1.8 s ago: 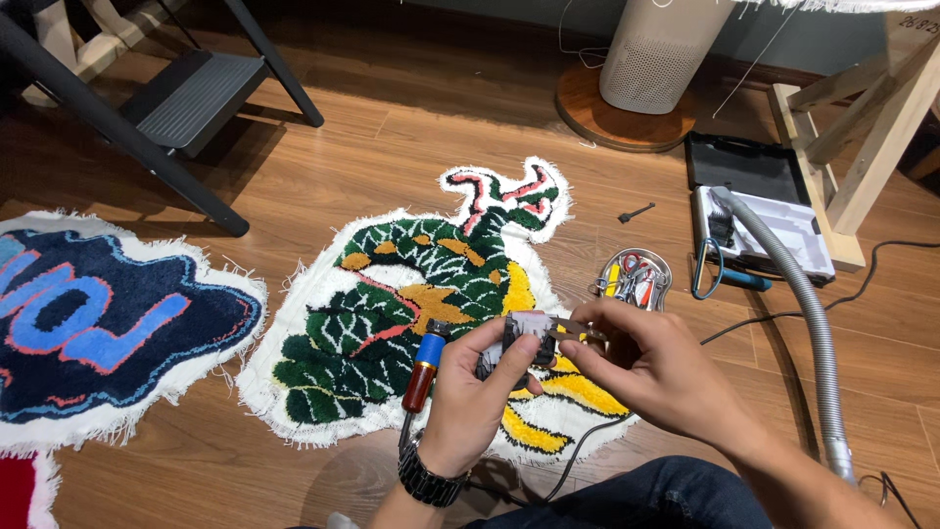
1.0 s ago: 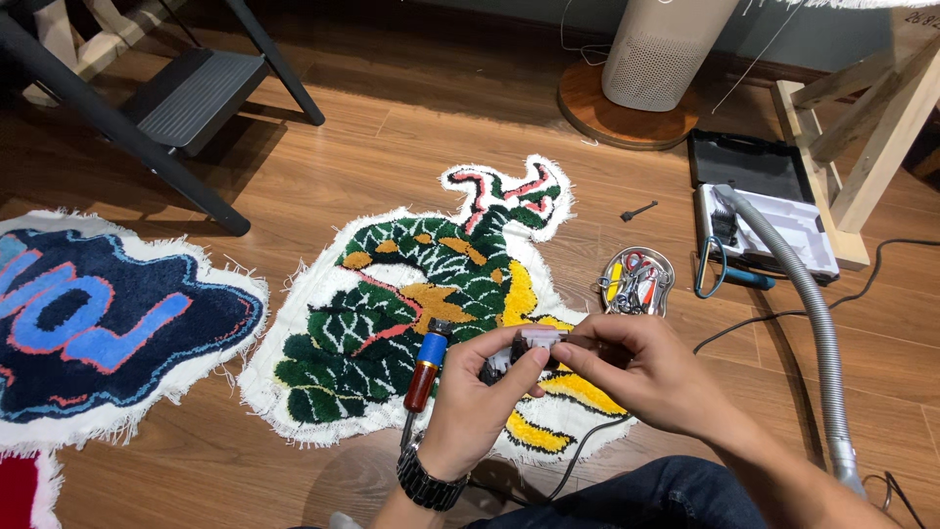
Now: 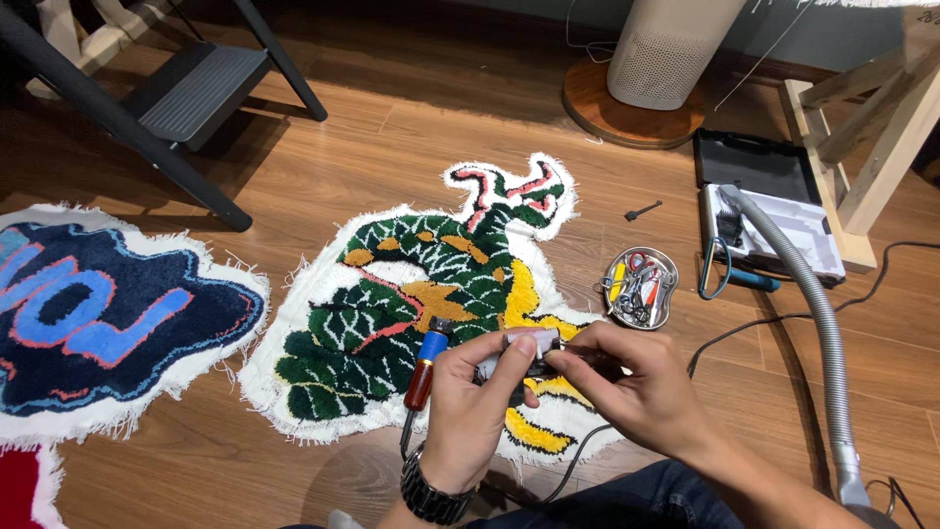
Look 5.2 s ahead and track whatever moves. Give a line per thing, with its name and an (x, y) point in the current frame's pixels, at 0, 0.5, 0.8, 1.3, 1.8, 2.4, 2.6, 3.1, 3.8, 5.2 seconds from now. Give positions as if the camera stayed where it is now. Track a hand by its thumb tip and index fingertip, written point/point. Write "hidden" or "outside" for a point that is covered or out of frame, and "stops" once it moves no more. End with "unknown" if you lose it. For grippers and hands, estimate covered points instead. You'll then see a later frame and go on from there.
black and silver clipper blade head: (535, 350) (532, 339) (531, 337) (535, 349) (527, 330) (538, 343) (538, 345) (543, 355) (548, 361) (543, 335)
black and white clipper blade head: (488, 369) (494, 366) (490, 361) (488, 360) (487, 361) (498, 371) (499, 372) (498, 379) (504, 383) (495, 370)
metal tweezers: (585, 354) (587, 332) (586, 336) (578, 339) (573, 344) (578, 352) (579, 355) (581, 365) (590, 368) (581, 357)
left hand: (532, 343)/(547, 333) (541, 352)/(547, 324) (537, 349)/(540, 319) (533, 353)/(533, 336) (533, 347)/(541, 329) (540, 362)/(547, 335) (540, 364)/(550, 341) (547, 374)/(559, 365) (550, 379)/(560, 378) (537, 354)/(539, 297)
right hand: (554, 360)/(564, 370) (572, 336)/(568, 345) (567, 345)/(570, 352) (561, 347)/(554, 340) (552, 354)/(561, 363) (552, 362)/(577, 379) (550, 363)/(563, 378) (554, 378)/(574, 388) (557, 382)/(602, 386) (541, 366)/(578, 379)

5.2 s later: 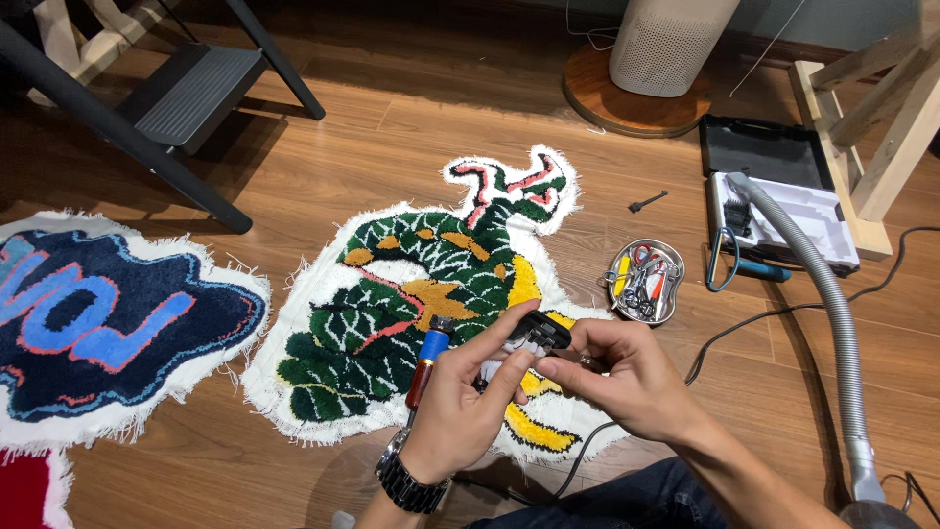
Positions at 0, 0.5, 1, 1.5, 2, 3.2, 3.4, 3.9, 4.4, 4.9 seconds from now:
black and silver clipper blade head: (539, 335) (542, 340) (504, 317) (512, 324) (519, 327) (535, 349) (533, 352) (536, 352) (536, 347) (526, 357)
black and white clipper blade head: (489, 373) (493, 375) (464, 361) (471, 369) (476, 372) (489, 374) (492, 375) (490, 376) (484, 365) (504, 395)
metal tweezers: (579, 357) (579, 362) (541, 343) (540, 346) hidden hidden (575, 367) (573, 372) (563, 358) (544, 385)
left hand: (531, 356)/(534, 297) (533, 361)/(539, 301) (503, 336)/(485, 275) (510, 343)/(496, 281) (518, 348)/(507, 286) (540, 379)/(537, 311) (547, 385)/(543, 328) (547, 383)/(539, 310) (532, 354)/(539, 306) (528, 347)/(546, 329)
right hand: (538, 366)/(576, 380) (542, 368)/(581, 380) (533, 364)/(535, 336) (536, 362)/(530, 348) (536, 362)/(535, 372) (546, 358)/(542, 334) (548, 371)/(546, 348) (551, 382)/(553, 363) (552, 376)/(556, 352) (537, 387)/(545, 365)

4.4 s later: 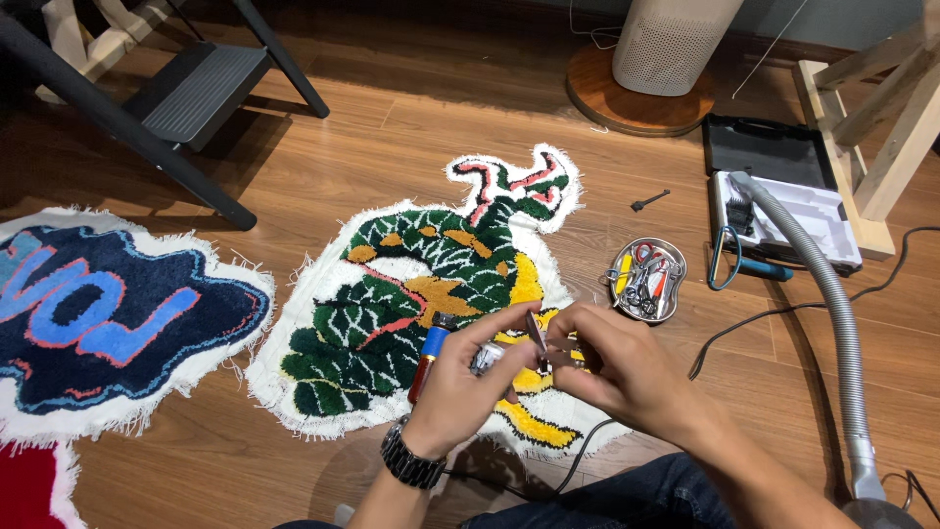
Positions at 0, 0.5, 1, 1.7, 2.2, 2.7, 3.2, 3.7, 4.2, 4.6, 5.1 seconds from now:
black and silver clipper blade head: (538, 341) (528, 351) (529, 350) (508, 327) (521, 329) (524, 327) (527, 327) (532, 330) stops
black and white clipper blade head: (486, 359) (506, 389) (509, 386) (495, 371) (497, 370) (498, 378) (483, 355) stops
metal tweezers: (564, 353) (546, 379) (547, 382) (549, 350) (559, 355) (566, 351) (568, 350) hidden hidden hidden hidden
left hand: (533, 348)/(540, 301) (530, 341)/(548, 324) (528, 343)/(547, 321) (500, 320)/(515, 294) (510, 328)/(511, 303) (517, 332)/(522, 304) (527, 342)/(522, 303) (534, 348)/(521, 304) (531, 344)/(523, 289) (532, 343)/(526, 292) (534, 347)/(531, 297)
right hand: (553, 370)/(558, 346) (538, 382)/(547, 360) (539, 378)/(543, 360) (535, 373)/(534, 340) (543, 368)/(548, 358) (545, 356)/(559, 374) (546, 351)/(567, 379) (543, 357)/(558, 386) (544, 357)/(564, 386) stops

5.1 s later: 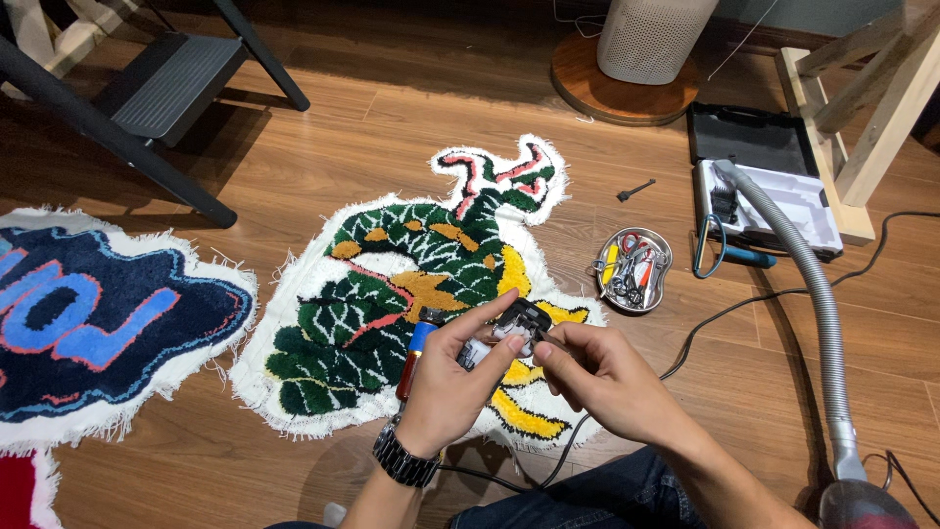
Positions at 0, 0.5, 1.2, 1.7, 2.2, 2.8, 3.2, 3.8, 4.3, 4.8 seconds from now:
black and silver clipper blade head: (521, 326) (524, 327) (528, 332) (534, 342) (526, 334) (538, 348) (541, 350) (569, 417) stops
black and white clipper blade head: (473, 354) (472, 355) (477, 359) (480, 366) (470, 364) (478, 370) (480, 372) (475, 383) hidden hidden
left hand: (520, 339)/(516, 289) (521, 339)/(517, 289) (523, 343)/(522, 292) (528, 358)/(531, 305) (520, 349)/(520, 297) (529, 361)/(536, 310) (533, 365)/(539, 313) (488, 343)/(484, 339) (471, 383)/(471, 384) outside
right hand: (535, 346)/(553, 380) (537, 348)/(556, 383) (538, 359)/(554, 389) (546, 375)/(561, 399) (535, 363)/(542, 392) (551, 378)/(559, 402) (552, 381)/(563, 407) (652, 313)/(648, 334) (593, 371)/(602, 383) (556, 371)/(566, 387)

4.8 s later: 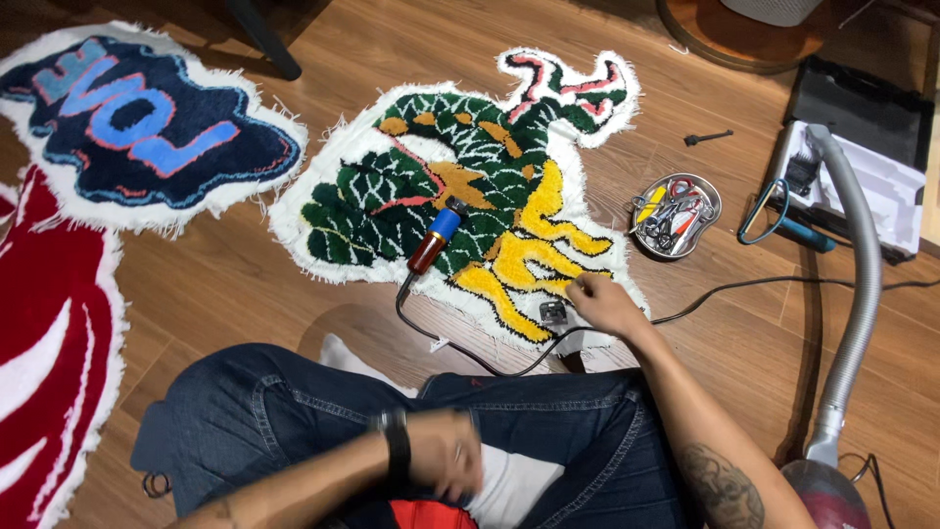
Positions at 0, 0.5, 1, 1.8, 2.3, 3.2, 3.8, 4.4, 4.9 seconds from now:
black and silver clipper blade head: (554, 312) (563, 317) (573, 312) (533, 311) (531, 300) (500, 306) (494, 296) (511, 293) (508, 317)
black and white clipper blade head: hidden hidden hidden (438, 385) (457, 362) (477, 337) hidden hidden hidden
left hand: (481, 481)/(474, 495) (484, 528)/outside outside (475, 373)/(474, 349) (482, 317)/(480, 305) (496, 309)/(497, 302) (488, 303)/(485, 298) (505, 306)/(507, 295) (455, 353)/(451, 337)
right hand: (567, 286)/(573, 303) (566, 324)/(559, 308) (571, 313)/(576, 305) (532, 310)/(534, 296) (536, 308)/(530, 293) (532, 289)/(529, 294) (521, 291)/(519, 284) (515, 296)/(511, 294) (509, 311)/(507, 310)

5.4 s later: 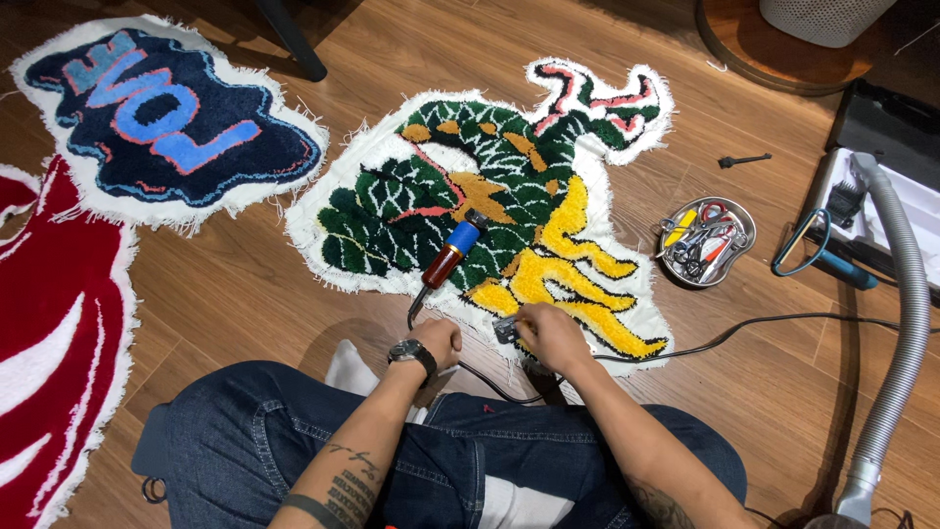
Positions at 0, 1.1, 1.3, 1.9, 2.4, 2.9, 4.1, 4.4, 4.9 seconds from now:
black and white clipper blade head: hidden hidden hidden (467, 302) (477, 303) (491, 301) (481, 317) (482, 307) (501, 305)
left hand: (453, 357)/(455, 353) (478, 318)/(479, 323) (481, 310)/(485, 317) (471, 301)/(466, 280) (469, 292)/(480, 283) (482, 301)/(485, 282) (483, 307)/(489, 299) (480, 296)/(480, 292) (502, 294)/(501, 295)
right hand: (520, 328)/(515, 321) (520, 301)/(521, 297) (517, 309)/(516, 302) (496, 320)/(496, 304) (492, 305)/(491, 289) (509, 306)/(506, 296) (492, 319)/(494, 317) (585, 275)/(592, 277) (745, 265)/(745, 263)

